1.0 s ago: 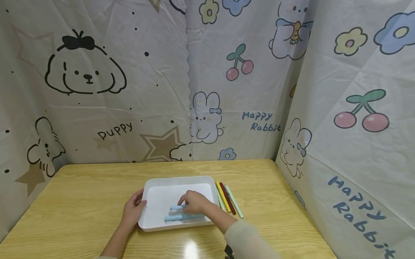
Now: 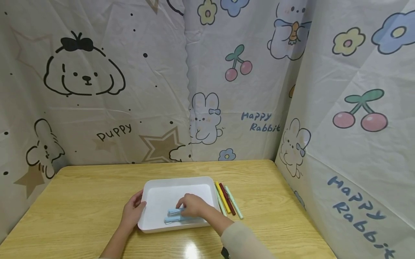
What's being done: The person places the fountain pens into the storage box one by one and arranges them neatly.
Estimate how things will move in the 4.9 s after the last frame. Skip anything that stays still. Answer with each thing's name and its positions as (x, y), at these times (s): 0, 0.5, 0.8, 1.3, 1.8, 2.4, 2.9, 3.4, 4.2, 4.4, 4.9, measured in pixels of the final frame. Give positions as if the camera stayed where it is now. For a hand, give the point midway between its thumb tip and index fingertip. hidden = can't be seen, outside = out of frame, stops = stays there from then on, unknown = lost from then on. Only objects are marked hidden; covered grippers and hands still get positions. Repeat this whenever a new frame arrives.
right hand: (180, 209) (179, 210) (178, 210) (178, 211) (178, 210) (182, 205) (186, 197) (197, 188) (214, 182) (219, 182) (226, 183)

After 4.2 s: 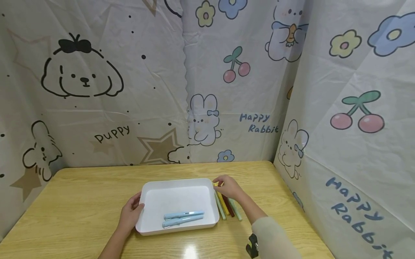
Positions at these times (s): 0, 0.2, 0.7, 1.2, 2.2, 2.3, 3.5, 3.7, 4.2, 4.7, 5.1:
pale green fountain pen: (233, 205) (233, 205) (233, 205) (233, 205) (233, 202) (234, 202) (238, 200) (238, 199) (239, 197) (239, 193) (238, 191)
right hand: (213, 184) (217, 183) (224, 184) (228, 188) (227, 194) (228, 194) (229, 195) (230, 195) (232, 192) (232, 190) (232, 189)

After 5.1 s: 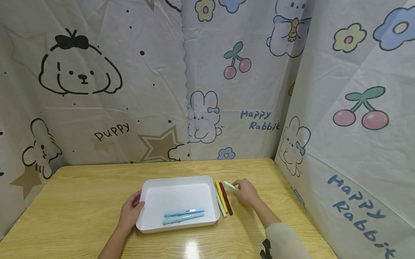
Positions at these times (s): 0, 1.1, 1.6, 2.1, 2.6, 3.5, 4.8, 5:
pale green fountain pen: (238, 191) (235, 190) (233, 190) (231, 190) (226, 189) (220, 191) (214, 191) (212, 191)
right hand: (232, 187) (227, 188) (225, 188) (222, 187) (218, 188) (212, 189) (206, 190) (204, 191)

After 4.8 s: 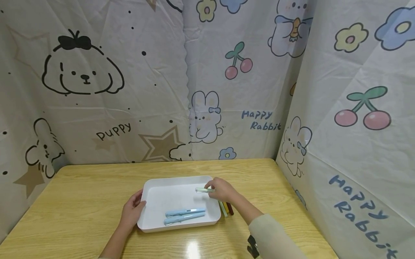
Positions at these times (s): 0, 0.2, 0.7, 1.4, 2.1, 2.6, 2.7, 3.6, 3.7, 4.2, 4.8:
pale green fountain pen: (215, 191) (213, 191) (210, 193) (207, 193) (202, 196) (198, 197) (198, 197) (192, 201) (192, 201) (191, 202) (188, 203)
right hand: (207, 190) (205, 191) (202, 192) (200, 193) (195, 196) (192, 198) (191, 198) (186, 201) (186, 202) stops

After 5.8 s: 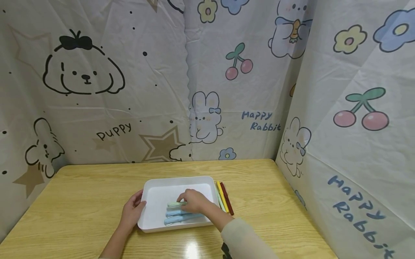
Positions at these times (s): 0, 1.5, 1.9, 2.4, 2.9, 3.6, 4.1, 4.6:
right hand: (180, 203) (178, 204) (179, 205) (178, 205) (180, 203) (186, 194) (196, 185) (208, 180)

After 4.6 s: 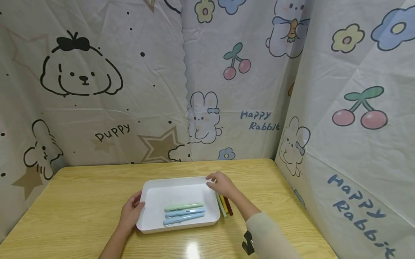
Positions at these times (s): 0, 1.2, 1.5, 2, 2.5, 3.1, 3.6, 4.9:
dark red fountain pen: (228, 204) (228, 204) (228, 199) (229, 198) (231, 198) (232, 195) (235, 194) (237, 190)
right hand: (206, 180) (224, 185) (224, 188) (224, 189) (224, 190) (226, 191) (229, 191) (229, 187)

